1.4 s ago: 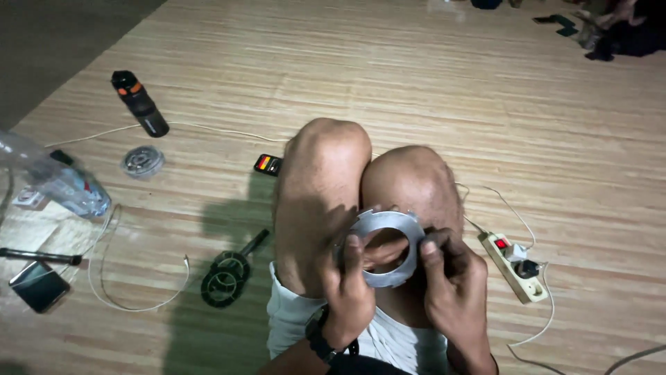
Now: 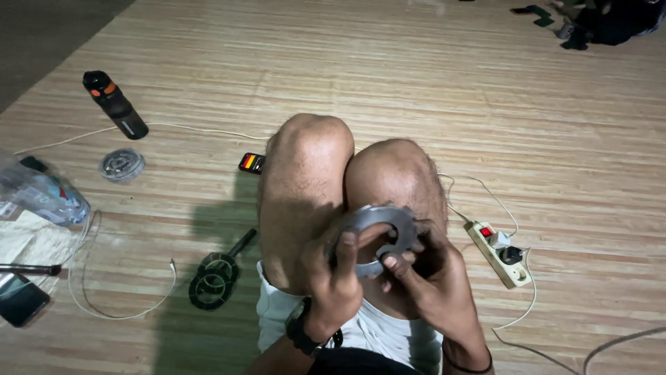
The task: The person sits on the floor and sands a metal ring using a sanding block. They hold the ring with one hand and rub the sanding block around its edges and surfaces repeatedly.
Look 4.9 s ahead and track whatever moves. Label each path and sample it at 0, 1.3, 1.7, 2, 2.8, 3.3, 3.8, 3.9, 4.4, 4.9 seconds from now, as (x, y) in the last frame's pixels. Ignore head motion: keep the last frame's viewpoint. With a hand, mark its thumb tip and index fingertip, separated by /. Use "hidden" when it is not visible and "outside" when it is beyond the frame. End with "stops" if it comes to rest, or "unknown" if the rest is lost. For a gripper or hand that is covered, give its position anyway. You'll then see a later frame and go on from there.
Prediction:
gray metal ring with tabs: (377, 240) (377, 253) (368, 245) (381, 240) (373, 246) (376, 248) (379, 245) (387, 246) (379, 248) (378, 246)
small dark sanding block: (390, 253) (408, 252) (401, 247) (414, 233) (409, 260) (412, 254) (415, 248) (419, 240) (408, 245) (421, 232)
left hand: (354, 243)/(346, 220) (365, 247)/(391, 248) (349, 251)/(347, 232) (369, 235)/(391, 236) (357, 235)/(378, 242) (372, 238)/(391, 245) (363, 236)/(372, 236) (381, 242)/(397, 239) (366, 243)/(380, 230) (368, 242)/(377, 242)
right hand: (385, 262)/(392, 232) (402, 259)/(402, 263) (398, 255)/(390, 248) (403, 234)/(401, 249) (398, 263)/(395, 258) (402, 257)/(400, 259) (405, 252)/(398, 254) (409, 240)/(406, 257) (399, 246)/(398, 253) (420, 236)/(415, 264)

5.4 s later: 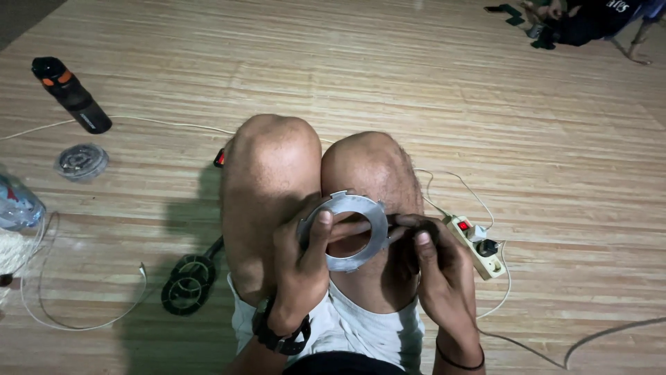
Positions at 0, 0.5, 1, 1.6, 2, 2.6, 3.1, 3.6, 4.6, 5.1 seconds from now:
gray metal ring with tabs: (347, 232) (358, 237) (368, 239) (366, 233) (365, 234) (361, 230) (368, 237) (366, 231) (368, 231) (369, 235)
small dark sanding block: (417, 232) (414, 229) (414, 235) (412, 241) (416, 246) (450, 226) (456, 237) (419, 240) (408, 228) (407, 223)
left hand: (329, 215)/(357, 217) (350, 219)/(355, 217) (355, 231)/(355, 214) (347, 229)/(345, 235) (349, 228)/(344, 224) (353, 221)/(340, 210) (363, 227)/(356, 218) (369, 213)/(350, 209) (386, 223)/(357, 211) (384, 231)/(365, 211)
right hand: (420, 232)/(398, 220) (409, 236)/(407, 232) (399, 234)/(400, 231) (397, 243)/(404, 222) (407, 251)/(403, 226) (422, 229)/(463, 175) (441, 241)/(442, 245) (409, 247)/(422, 246) (406, 233)/(429, 232) (400, 227)/(424, 229)

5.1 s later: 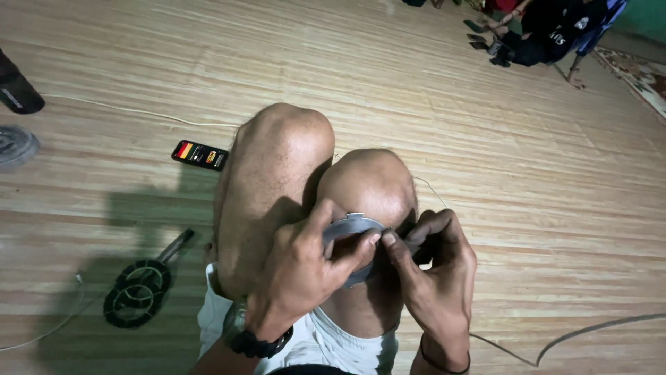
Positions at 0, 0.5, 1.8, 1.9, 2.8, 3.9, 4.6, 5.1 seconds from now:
small dark sanding block: (393, 235) (406, 242) (390, 235) (387, 237) (387, 241) (380, 237) (374, 221) (378, 237)
left hand: (370, 243)/(350, 222) (370, 221)/(346, 211) (375, 229)/(344, 203) (378, 226)/(344, 209) (376, 227)/(348, 212) (368, 214)/(342, 208) (368, 210)/(346, 214) (369, 209)/(343, 219)

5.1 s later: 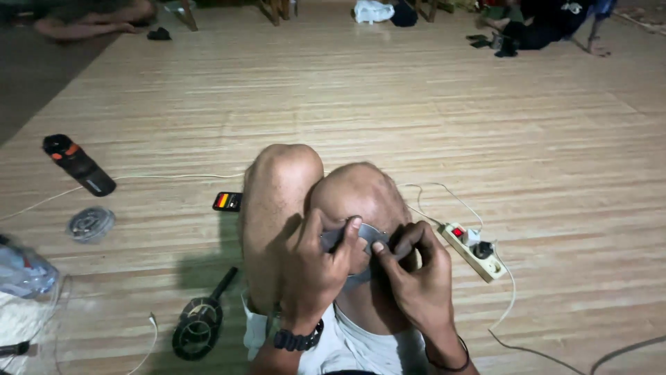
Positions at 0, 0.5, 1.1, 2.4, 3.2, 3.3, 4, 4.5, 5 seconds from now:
right hand: (377, 249)/(399, 257) (369, 245)/(394, 260) (372, 248)/(398, 259) (380, 262)/(406, 278) (379, 246)/(404, 267) (381, 249)/(406, 268) (375, 241)/(401, 265) (380, 252)/(408, 273) (381, 237)/(409, 261)

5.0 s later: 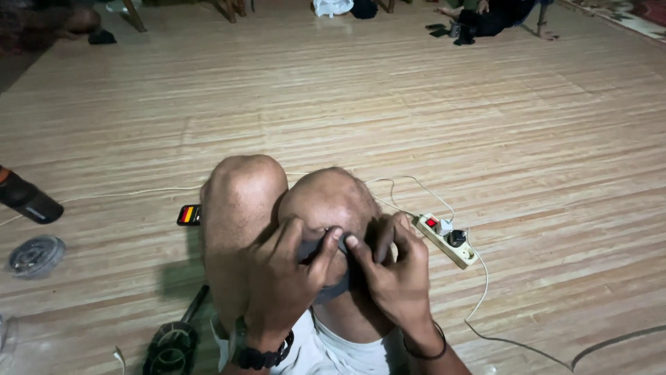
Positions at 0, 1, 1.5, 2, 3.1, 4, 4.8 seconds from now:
gray metal ring with tabs: (323, 267) (327, 266) (326, 267) (321, 257) (321, 254) (331, 278) (319, 262)
small dark sanding block: (348, 239) (348, 248) (344, 244) (358, 240) (394, 134) (378, 270) (368, 269)
left hand: (335, 236)/(317, 243) (332, 234)/(313, 244) (335, 235)/(312, 249) (337, 267)/(293, 234) (355, 273)/(355, 238) (293, 293)/(297, 271) (280, 257)/(291, 243)
right hand: (350, 240)/(380, 263) (351, 251)/(377, 262) (345, 243)/(360, 234) (362, 240)/(372, 255) (398, 132)/(395, 131) (372, 272)/(374, 273) (355, 271)/(361, 274)

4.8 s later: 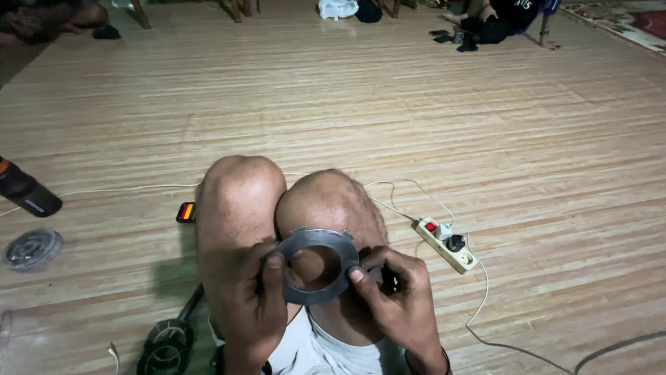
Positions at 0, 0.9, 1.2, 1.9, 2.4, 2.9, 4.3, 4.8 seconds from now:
small dark sanding block: (364, 273) (372, 268) (370, 261) (354, 256) (352, 255) (348, 250) (404, 251) (380, 249)
left hand: (275, 259)/(287, 245) (334, 243)/(304, 220) (335, 246)/(313, 226) (335, 252)/(309, 238) (330, 252)/(310, 235) (333, 252)/(306, 244) (330, 247)/(305, 232) (331, 240)/(304, 236)
right hand: (352, 276)/(358, 279) (368, 278)/(368, 276) (365, 269)/(376, 266) (351, 259)/(372, 262) (349, 259)/(375, 269) (348, 250)/(375, 263) (412, 262)/(412, 228) (379, 259)/(382, 247)

